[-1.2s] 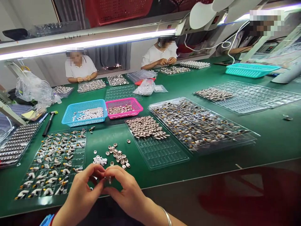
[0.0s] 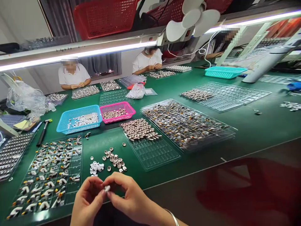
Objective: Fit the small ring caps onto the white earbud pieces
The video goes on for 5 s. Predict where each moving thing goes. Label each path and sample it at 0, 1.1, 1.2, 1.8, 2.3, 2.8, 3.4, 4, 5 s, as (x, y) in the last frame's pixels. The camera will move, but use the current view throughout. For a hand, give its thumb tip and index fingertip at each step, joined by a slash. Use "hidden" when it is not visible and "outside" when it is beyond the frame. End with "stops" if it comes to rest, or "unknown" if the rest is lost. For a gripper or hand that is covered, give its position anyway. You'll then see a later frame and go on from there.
white earbud piece: (107, 188) (115, 185) (116, 187) (118, 182) (117, 181) (115, 186) (119, 184) (115, 184) (121, 184)
thin white ring: hidden hidden hidden hidden hidden hidden hidden (111, 184) (94, 169)
left hand: (108, 190)/(103, 184) (107, 191)/(105, 180) (107, 193)/(107, 181) (112, 190)/(115, 189) (109, 189)/(112, 192) (108, 193)/(111, 199) (110, 191)/(113, 193) (108, 189)/(111, 194) (94, 169)/(94, 172)
right hand: (109, 196)/(103, 190) (115, 191)/(113, 189) (115, 192)/(116, 192) (115, 184)/(119, 186) (112, 183)/(117, 186) (112, 188)/(119, 193) (112, 185)/(117, 189) (111, 183)/(116, 189) (120, 182)/(127, 187)

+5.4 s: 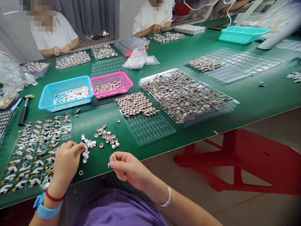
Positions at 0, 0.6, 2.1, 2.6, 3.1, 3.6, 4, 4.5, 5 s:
white earbud piece: (110, 164) (97, 175) (104, 168) (104, 172) (109, 180) (108, 181) (104, 179) (107, 171) (120, 158)
small white round cap: (85, 146) (90, 156) (98, 173) (98, 179) (102, 184) (104, 184) (99, 177) (104, 167) (114, 161)
left hand: (82, 147)/(84, 149) (87, 157)/(93, 150) (98, 175)/(99, 171) (94, 181)/(89, 174) (96, 187)/(95, 182) (100, 187)/(91, 176) (99, 177)/(87, 169) (101, 177)/(100, 170) (101, 143)/(104, 141)
right hand: (108, 164)/(115, 166) (95, 181)/(97, 182) (101, 174)/(106, 176) (96, 182)/(101, 176) (102, 191)/(105, 180) (107, 189)/(107, 182) (102, 197)/(100, 182) (106, 180)/(109, 170) (117, 160)/(118, 163)

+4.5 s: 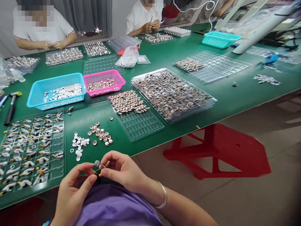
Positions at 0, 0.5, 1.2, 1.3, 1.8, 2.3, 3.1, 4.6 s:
white earbud piece: (100, 168) (113, 155) (106, 160) (105, 161) (103, 163) (102, 164) (102, 169) (109, 183)
small white round cap: (97, 164) (107, 158) (100, 164) (99, 165) hidden hidden hidden hidden
rose-gold ring cap: hidden (95, 139) (98, 163) (97, 164) (97, 166) (96, 170) (97, 179) (111, 182)
left hand: (94, 174)/(93, 168) (94, 141)/(97, 139) (100, 167)/(98, 160) (100, 168)/(98, 162) (98, 168)/(98, 164) (97, 172)/(97, 168) (100, 181)/(100, 178) (111, 181)/(110, 179)
right hand: (99, 177)/(102, 167) (110, 157)/(111, 159) (102, 166)/(106, 165) (102, 166)/(105, 165) (100, 167)/(102, 167) (98, 170)/(102, 166) (95, 178)/(99, 177) (111, 190)/(101, 183)

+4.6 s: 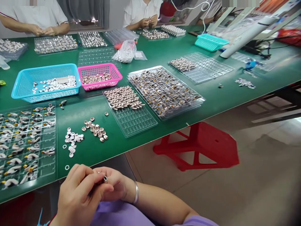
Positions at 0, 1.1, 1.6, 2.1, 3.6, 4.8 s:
white earbud piece: (104, 180) (99, 181) (100, 173) (100, 172) (98, 169) (98, 169)
rose-gold ring cap: (105, 179) (99, 182) (101, 172) (101, 171) (98, 167) (97, 166)
left hand: (106, 178)/(104, 176) (90, 181)/(98, 180) (88, 178)/(97, 176) (88, 177)/(99, 175) (88, 175)/(94, 172) (92, 173)/(96, 169)
right hand: (105, 187)/(95, 180) (103, 187)/(101, 180) (105, 174)/(105, 170) (105, 172)/(104, 170) (100, 170)/(100, 164) (100, 168)/(100, 167)

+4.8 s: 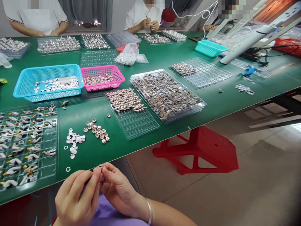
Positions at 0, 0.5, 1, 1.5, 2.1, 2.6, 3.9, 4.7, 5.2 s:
white earbud piece: (101, 171) (101, 171) (100, 174) (98, 177) (99, 181) (104, 178) (101, 179) (102, 179) (104, 178)
small white round cap: hidden hidden hidden hidden hidden hidden (97, 183) (108, 172) (106, 180)
rose-gold ring cap: (100, 168) (101, 169) (100, 174) (96, 176) (99, 181) (100, 180) hidden hidden hidden
left hand: (94, 175)/(98, 172) (91, 177)/(99, 171) (91, 177)/(99, 170) (95, 178)/(101, 179) (90, 181)/(98, 179) (92, 181)/(100, 176) (93, 177)/(93, 167) (99, 170)/(100, 169) (100, 177)/(95, 182)
right hand: (103, 171)/(103, 169) (102, 174)/(103, 170) (103, 178)/(103, 172) (98, 180)/(95, 177) (98, 182)/(93, 186) (97, 187)/(97, 175) (102, 183)/(102, 174) (105, 186)/(102, 174) (101, 185)/(103, 174)

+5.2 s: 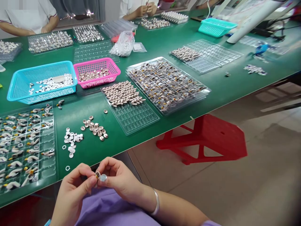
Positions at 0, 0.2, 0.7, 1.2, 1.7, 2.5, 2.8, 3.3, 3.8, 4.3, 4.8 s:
white earbud piece: (101, 176) (100, 179) (100, 184) (102, 180) (96, 173) (98, 173) (97, 170) (97, 168) (96, 169) (95, 175) (97, 172)
small white round cap: (103, 178) (102, 181) (101, 186) (103, 180) hidden hidden hidden hidden hidden hidden hidden
left hand: (96, 176)/(92, 181) (96, 176)/(92, 182) (96, 177)/(93, 182) (98, 177)/(94, 181) (96, 175)/(93, 177) (96, 174)/(96, 173) (96, 174)/(95, 177) (94, 171)/(94, 177) (95, 170)/(94, 166) (90, 173)/(90, 166) (91, 186)/(93, 176)
right hand: (97, 184)/(100, 172) (97, 185)/(100, 174) (96, 189)/(99, 177) (99, 188)/(109, 172) (97, 185)/(94, 181) (96, 181)/(99, 163) (95, 184)/(99, 165) (96, 181)/(98, 164) (96, 185)/(97, 165) (98, 178)/(96, 166) (101, 174)/(95, 169)

